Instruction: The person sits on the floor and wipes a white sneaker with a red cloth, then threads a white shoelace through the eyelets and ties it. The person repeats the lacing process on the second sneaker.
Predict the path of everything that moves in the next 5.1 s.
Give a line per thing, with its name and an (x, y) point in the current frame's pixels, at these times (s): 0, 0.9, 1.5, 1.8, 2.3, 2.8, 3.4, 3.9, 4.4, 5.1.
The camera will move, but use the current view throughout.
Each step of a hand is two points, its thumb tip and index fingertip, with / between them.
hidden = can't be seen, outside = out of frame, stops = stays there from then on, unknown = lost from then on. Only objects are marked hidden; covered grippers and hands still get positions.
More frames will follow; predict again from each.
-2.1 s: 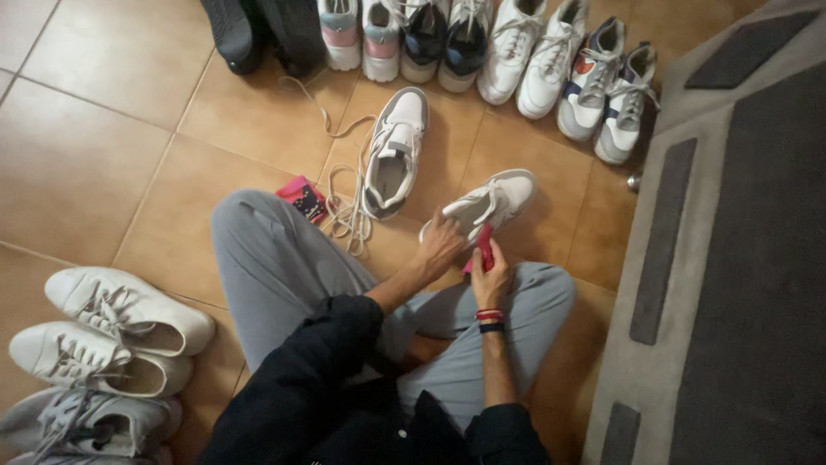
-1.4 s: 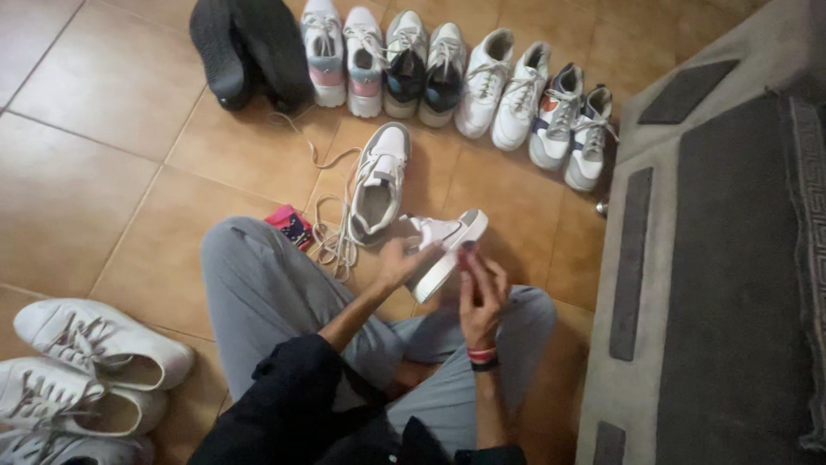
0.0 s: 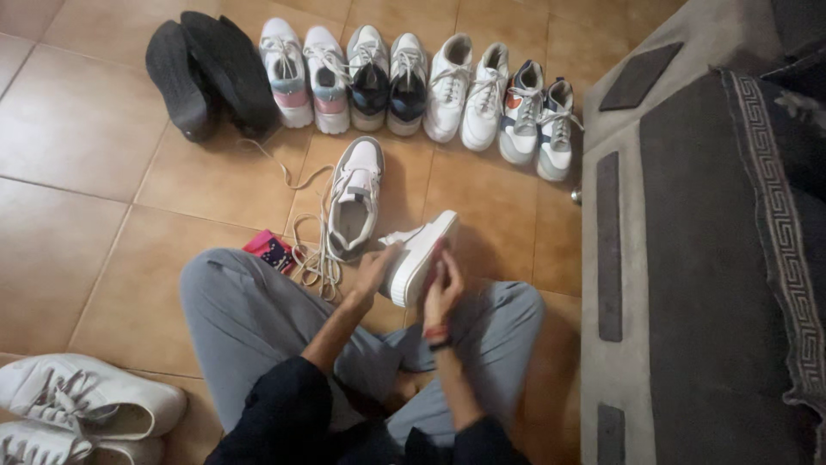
white and grey unlaced sneaker: (421, 257) (427, 271) (461, 220) (465, 229) (462, 226) (460, 227) (466, 227) (475, 231) stops
white and grey unlaced sneaker: (354, 198) (354, 198) (354, 198) (354, 198) (354, 198) (354, 198) (354, 198) (362, 193) (386, 195) (414, 197)
red and navy cloth: (439, 256) (445, 246) (466, 275) (464, 278) (464, 233) (471, 244) (479, 256) (440, 262) (439, 250) (425, 263)
white shoelace: (292, 185) (292, 185) (292, 185) (292, 185) (292, 185) (292, 185) (292, 185) (292, 185) (292, 185) (312, 177)
left hand: (395, 247)/(404, 259) (410, 263)/(401, 275) (460, 252)/(447, 257) (382, 242)/(375, 242) (429, 247)/(427, 235) (441, 238)/(436, 229) (452, 254)/(454, 236) (357, 255)/(365, 232) (391, 262)/(404, 238) (317, 213)/(316, 214)
right hand: (440, 263)/(442, 252) (452, 258)/(445, 246) (478, 276)/(475, 266) (469, 275)/(473, 264) (459, 228)/(471, 208) (471, 252)/(467, 236) (470, 252)/(484, 234) (433, 264)/(439, 248) (440, 246)/(441, 239) (421, 274)/(424, 247)

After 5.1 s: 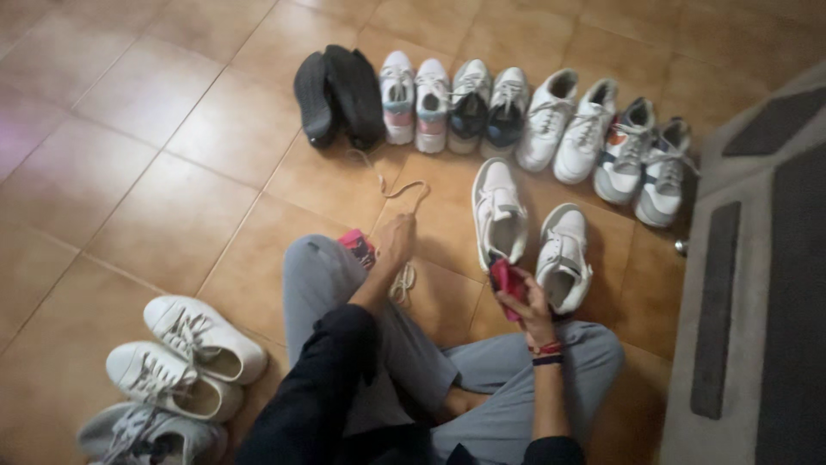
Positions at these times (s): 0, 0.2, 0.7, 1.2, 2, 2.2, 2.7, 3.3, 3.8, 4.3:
red and navy cloth: (508, 287) (503, 279) (511, 244) (591, 183) (580, 225) (589, 220) (561, 221) (511, 259) (560, 244) (547, 257)
white shoelace: (416, 191) (422, 198) (461, 268) (465, 302) (566, 148) (517, 301) (516, 291) (477, 319) (525, 311) (521, 327)
left hand: (412, 225)/(412, 226) (432, 230)/(429, 224) (497, 225)/(504, 212) (632, 160)/(613, 152) (551, 35)/(547, 32) (577, 149)/(566, 153) (567, 111)/(580, 123) outside (554, 194)/(545, 211) (567, 185)/(545, 187)
right hand: (502, 297)/(509, 271) (505, 285)/(511, 268) (560, 250)/(528, 215) (588, 162)/(580, 140) (571, 217)/(568, 205) (585, 205)/(581, 195) (558, 208)/(550, 202) (505, 268)/(511, 253) (557, 241)/(559, 220) (545, 254)/(539, 236)

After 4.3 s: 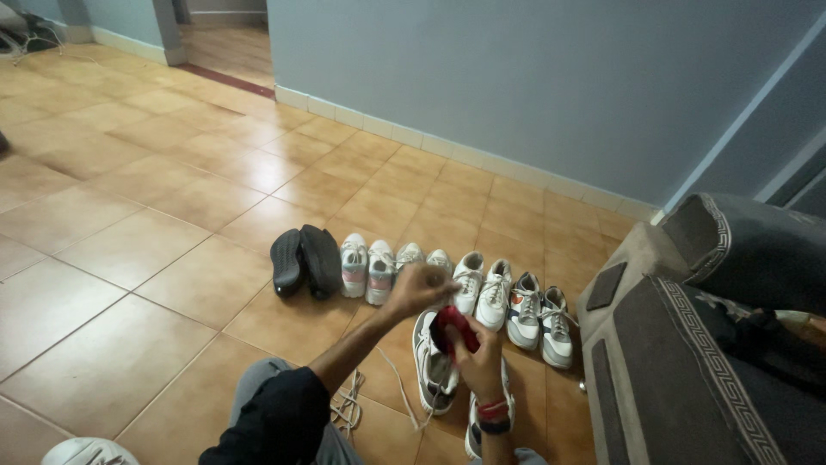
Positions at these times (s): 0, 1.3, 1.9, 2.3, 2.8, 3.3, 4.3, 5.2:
red and navy cloth: (452, 331) (480, 326) (506, 364) (476, 344) (490, 344) (463, 356) (473, 294) (483, 310)
white shoelace: (439, 381) (461, 292) (396, 232) (453, 346) (450, 320) (459, 324) (440, 357) (459, 370)
left hand: (458, 286)/(447, 291) (444, 259)/(443, 270) (356, 191)/(361, 217) (467, 333)/(473, 304) (441, 313)/(443, 310) (447, 339)/(456, 323) (475, 262)/(481, 270) (472, 308)/(465, 313)
right hand: (449, 327)/(445, 318) (486, 328)/(486, 322) (509, 361)/(513, 356) (478, 342)/(481, 332) (502, 349)/(498, 341) (477, 341)/(461, 337) (467, 289)/(474, 289) (486, 307)/(488, 302)

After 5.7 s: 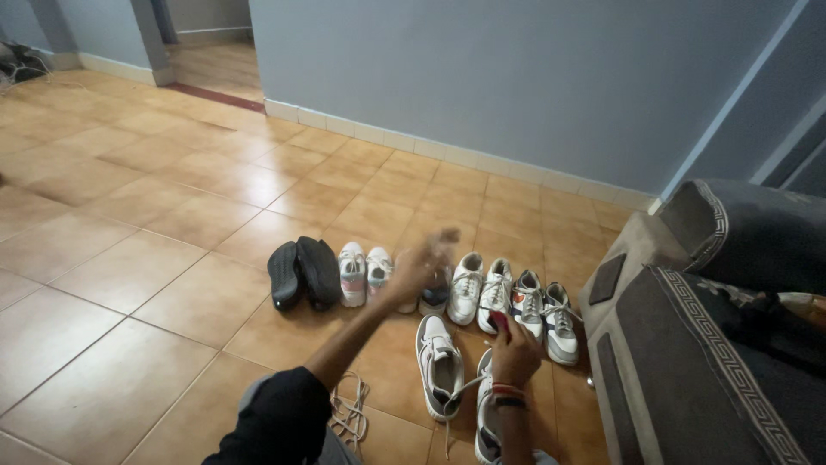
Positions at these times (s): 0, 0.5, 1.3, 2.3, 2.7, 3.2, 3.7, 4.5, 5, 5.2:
red and navy cloth: (499, 323) (495, 321) (487, 312) (481, 372) (458, 401) (452, 408) (451, 410) (451, 414) (447, 369) (446, 318)
white shoelace: (472, 375) (478, 340) (468, 313) (388, 346) (403, 397) stops
white shoelace: (350, 413) (350, 413) (350, 413) (350, 413) (350, 413) (360, 418) (368, 412) (366, 418) (392, 363) (418, 348)
left hand: (447, 249)/(452, 232) (477, 299)/(473, 310) (478, 311)/(461, 314) (428, 313)/(419, 319) (400, 373)/(397, 372) (351, 391)/(347, 388) (366, 396)/(367, 393) (357, 412)/(353, 401) (392, 328)/(394, 328) (440, 302)/(438, 295)
right hand: (499, 316)/(506, 313) (499, 322)/(503, 311) (491, 312)/(493, 301) (476, 365)/(484, 372) (455, 391)/(461, 392) (449, 399)/(455, 399) (448, 401)/(455, 399) (447, 404)/(454, 402) (445, 361)/(452, 362) (449, 307)/(440, 306)

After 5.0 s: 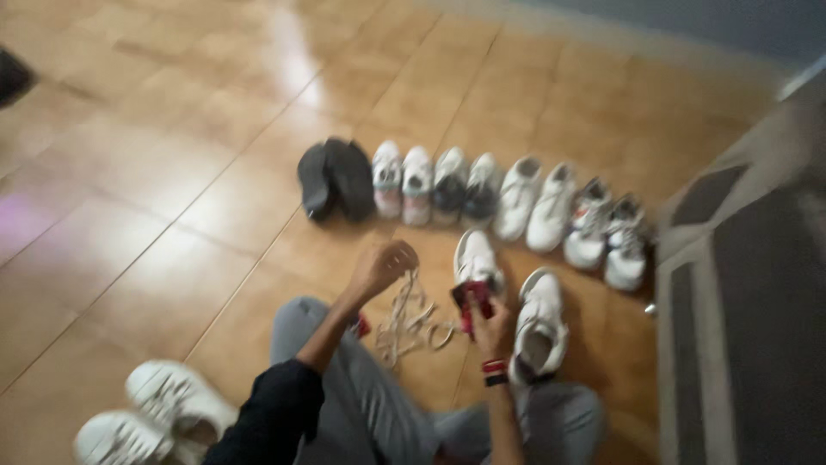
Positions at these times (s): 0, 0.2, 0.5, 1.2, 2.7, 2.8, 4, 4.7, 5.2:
red and navy cloth: (472, 304) (473, 259) (494, 243) (514, 259) (513, 275) (520, 278) (562, 258) (568, 254) (528, 248)
white shoelace: (400, 320) (417, 336) (425, 353) (466, 365) (501, 269) (501, 255) (509, 367) (505, 236) (501, 258)
left hand: (411, 262)/(413, 262) (464, 246)/(463, 237) (507, 218)/(505, 201) (524, 224)/(527, 215) (478, 185)/(492, 184) (457, 166)/(466, 160) (455, 169)/(480, 162) (467, 188)/(475, 196) (525, 241)/(521, 216)
right hand: (471, 296)/(479, 295) (477, 247)/(467, 243) (541, 241)/(513, 214) (532, 235)/(528, 209) (506, 265)/(516, 259) (512, 268)/(524, 260) (555, 246)/(571, 241) (567, 257)/(572, 248) (531, 247)/(535, 241)

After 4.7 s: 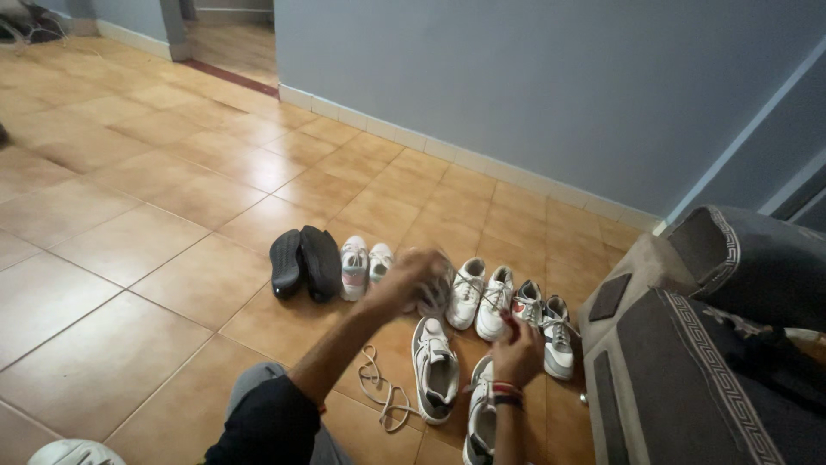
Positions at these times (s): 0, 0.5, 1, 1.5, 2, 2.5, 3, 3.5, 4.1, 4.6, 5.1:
red and navy cloth: (510, 324) (480, 310) (504, 347) (449, 363) (452, 364) (457, 354) (454, 325) (457, 332) (461, 348) (454, 362) (472, 357)
white shoelace: (465, 292) (462, 302) (437, 308) (431, 366) (432, 399) (432, 436) (416, 382) (429, 385) (439, 376) (432, 374) (422, 434)
left hand: (435, 261)/(440, 269) (478, 304)/(474, 288) (428, 272)/(433, 273) (446, 354)/(435, 350) (432, 379)/(430, 373) (414, 332)/(416, 335) (463, 300)/(456, 301) (460, 303)/(462, 302) (439, 275)/(444, 270) (445, 313)/(459, 304) (456, 327)/(460, 326)
right hand: (509, 327)/(512, 319) (482, 309)/(485, 305) (501, 342)/(508, 339) (463, 348)/(444, 345) (443, 350)/(442, 334) (449, 345)/(453, 330) (478, 310)/(464, 292) (456, 316)/(457, 304) (453, 340)/(460, 334) (478, 345)/(460, 336) (501, 355)/(480, 336)

